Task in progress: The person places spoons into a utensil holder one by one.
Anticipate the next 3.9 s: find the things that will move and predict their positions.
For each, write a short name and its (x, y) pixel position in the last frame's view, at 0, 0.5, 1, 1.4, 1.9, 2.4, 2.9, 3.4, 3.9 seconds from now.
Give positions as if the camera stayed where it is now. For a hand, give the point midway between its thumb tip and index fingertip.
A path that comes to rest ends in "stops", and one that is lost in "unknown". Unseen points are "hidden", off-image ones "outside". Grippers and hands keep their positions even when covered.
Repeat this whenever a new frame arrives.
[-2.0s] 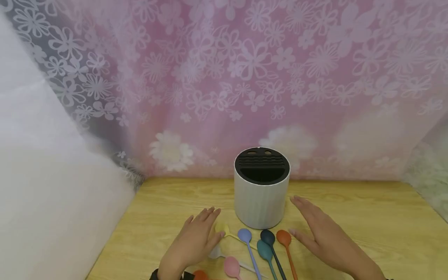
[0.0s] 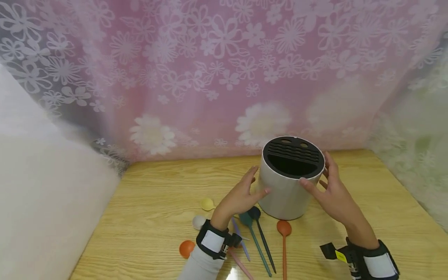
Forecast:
rust-orange spoon: (284, 229) (284, 229) (284, 229) (286, 225) (288, 241) (292, 200) (282, 117) (294, 125) (276, 140)
left hand: (266, 176) (278, 239) (286, 252) (285, 249) (273, 254) (276, 222) (280, 147) (287, 144) (278, 158)

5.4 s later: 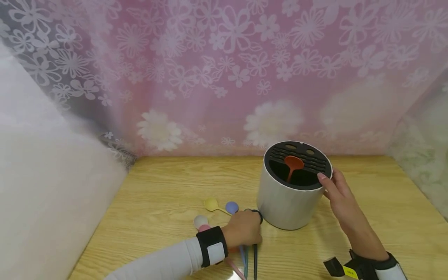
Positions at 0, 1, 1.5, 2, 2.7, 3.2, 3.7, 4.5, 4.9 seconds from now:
navy blue spoon: (258, 216) (271, 141) (277, 118) (279, 141) (286, 154) stops
teal spoon: (250, 218) (250, 218) (250, 218) (250, 218) (250, 218) (250, 217) (253, 218) (276, 173) (286, 101)
left hand: (259, 234) (267, 173) (281, 142) (280, 161) (262, 176) (247, 233) (246, 236) (268, 195) (283, 134)

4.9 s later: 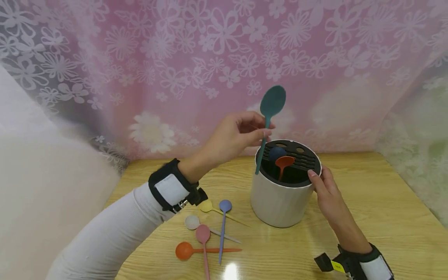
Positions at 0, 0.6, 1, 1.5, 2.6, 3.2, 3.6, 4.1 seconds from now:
teal spoon: (273, 102) (281, 108) (275, 127) (266, 131) (282, 170) stops
periwinkle blue spoon: (225, 206) (225, 206) (225, 206) (225, 206) (231, 204) (233, 201) (238, 174) (261, 102)
left hand: (273, 133) (280, 134) (274, 149) (271, 154) (229, 219) (225, 216) (233, 191) (254, 131)

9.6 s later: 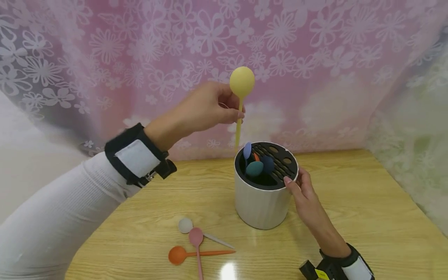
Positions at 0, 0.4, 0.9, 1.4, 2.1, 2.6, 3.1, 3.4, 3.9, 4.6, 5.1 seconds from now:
yellow spoon: (242, 82) (249, 104) (249, 126) (246, 166) stops
pink spoon: (196, 236) (196, 236) (196, 236) (196, 236) (197, 252) (203, 231) (203, 217) (214, 213) (231, 135) (251, 100) (244, 145)
left hand: (245, 117) (252, 134) (250, 144) (239, 144) (206, 244) (201, 258) (202, 234) (209, 225) (230, 158) (255, 121) (247, 132)

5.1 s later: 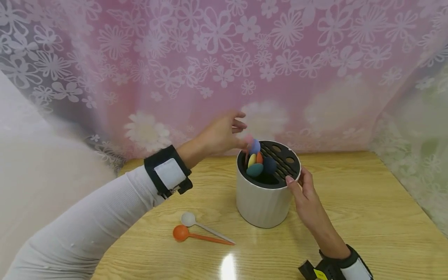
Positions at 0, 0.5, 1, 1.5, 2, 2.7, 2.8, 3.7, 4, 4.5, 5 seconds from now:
pink spoon: (248, 143) (252, 156) stops
white spoon: (188, 219) (188, 219) (188, 219) (198, 195) (218, 200) (218, 163) (217, 147) (258, 109) (258, 119) (252, 150) (252, 150)
bright orange spoon: (181, 233) (181, 233) (181, 233) (181, 233) (181, 233) (181, 233) (181, 233) (181, 233) (181, 233) (181, 233) (183, 258)
left hand: (251, 131) (239, 145) (213, 213) (212, 212) (216, 204) (215, 175) (215, 161) (259, 127) (259, 136) (237, 143) (194, 246)

